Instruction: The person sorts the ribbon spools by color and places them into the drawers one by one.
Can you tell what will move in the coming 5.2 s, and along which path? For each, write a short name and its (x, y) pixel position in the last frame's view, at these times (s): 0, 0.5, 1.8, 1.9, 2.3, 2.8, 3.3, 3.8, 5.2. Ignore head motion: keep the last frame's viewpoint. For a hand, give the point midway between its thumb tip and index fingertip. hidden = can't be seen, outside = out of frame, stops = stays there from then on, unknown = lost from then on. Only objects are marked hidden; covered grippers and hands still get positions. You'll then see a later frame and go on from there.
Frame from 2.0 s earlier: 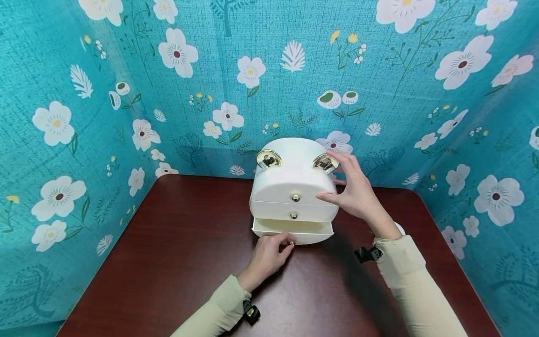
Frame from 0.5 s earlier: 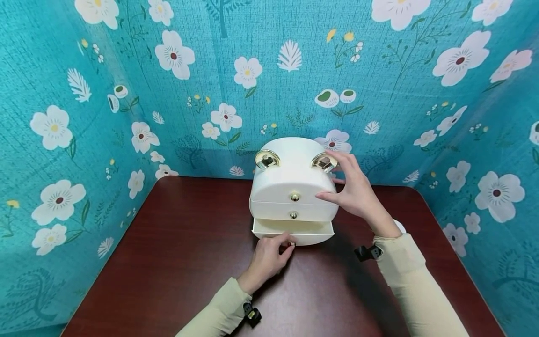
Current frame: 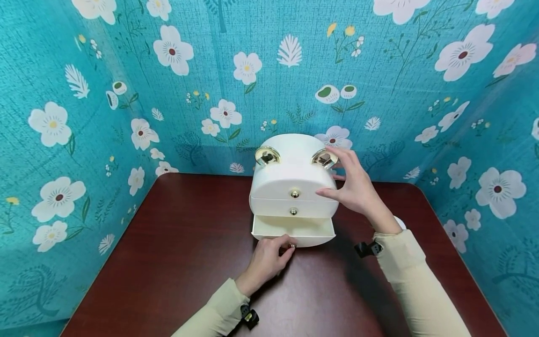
green ribbon spool: (400, 225) (400, 225) (400, 225) (400, 225) (400, 225) (400, 225) (400, 225) (400, 225) (389, 225)
left hand: (299, 248) (299, 254) (301, 266) stops
right hand: (326, 171) (327, 170) (327, 170) (326, 170) (327, 170) (333, 169) (371, 193) (390, 216) (388, 224)

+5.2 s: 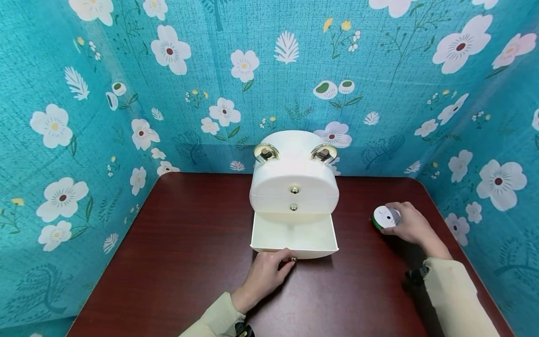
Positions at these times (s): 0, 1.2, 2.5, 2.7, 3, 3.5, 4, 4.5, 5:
green ribbon spool: (386, 219) (348, 219) (319, 226) (319, 226) (316, 226) (317, 228) (319, 232) (292, 237) (292, 237)
right hand: (389, 219) (352, 220) (326, 230) (323, 231) (320, 232) (320, 232) (322, 237) (325, 235) (322, 230)

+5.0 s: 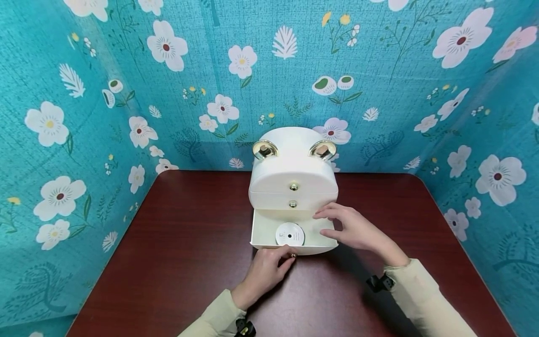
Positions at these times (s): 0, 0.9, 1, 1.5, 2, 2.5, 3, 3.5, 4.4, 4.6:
right hand: (322, 227) (336, 161) (332, 161) (326, 155) (323, 152) stops

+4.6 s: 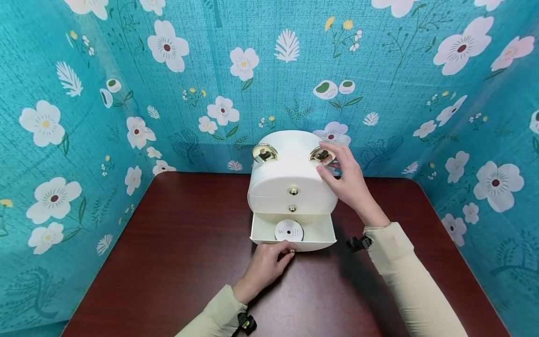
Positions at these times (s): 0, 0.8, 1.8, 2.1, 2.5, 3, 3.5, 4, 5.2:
cream bottom drawer with gold knob: (293, 233) (292, 232) (292, 227) (292, 225) (292, 223) (292, 222) (292, 220) (291, 219) (292, 215)
left hand: (299, 253) (298, 252) (298, 241) (298, 236) (298, 232) (298, 230) (298, 227) stops

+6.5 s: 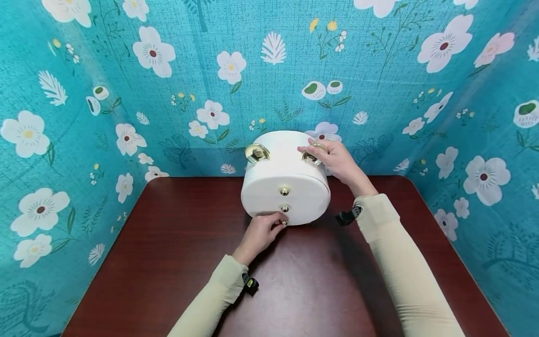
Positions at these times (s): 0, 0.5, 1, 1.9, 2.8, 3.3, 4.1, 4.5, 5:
left hand: (291, 224) (291, 225) (291, 226) (216, 208) (199, 219) (201, 224) stops
right hand: (308, 148) (309, 149) (309, 148) (360, 182) (366, 199) (362, 205) (365, 207) stops

